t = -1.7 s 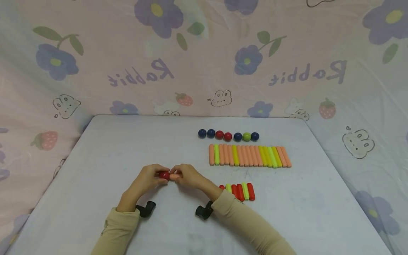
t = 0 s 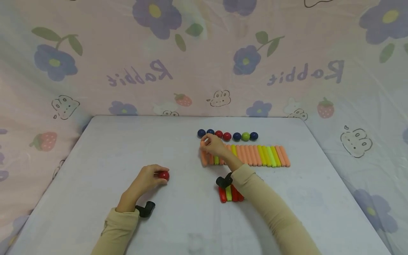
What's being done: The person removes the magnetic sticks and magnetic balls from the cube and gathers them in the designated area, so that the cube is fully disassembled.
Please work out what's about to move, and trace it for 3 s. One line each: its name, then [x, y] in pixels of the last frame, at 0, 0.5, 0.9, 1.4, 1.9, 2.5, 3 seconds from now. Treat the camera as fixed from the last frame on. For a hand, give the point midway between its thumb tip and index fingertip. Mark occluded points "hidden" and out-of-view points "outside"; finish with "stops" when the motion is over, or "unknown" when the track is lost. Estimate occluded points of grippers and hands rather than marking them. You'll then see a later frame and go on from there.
red magnetic ball: [164, 176] [164, 175] [164, 176] [164, 175] [165, 173] [178, 154] [188, 140]
left hand: [168, 179] [168, 178] [168, 179] [168, 178] [170, 176] [182, 154] [190, 140]
right hand: [203, 146] [203, 145] [204, 145] [205, 146] [207, 144] [212, 151] [213, 155]

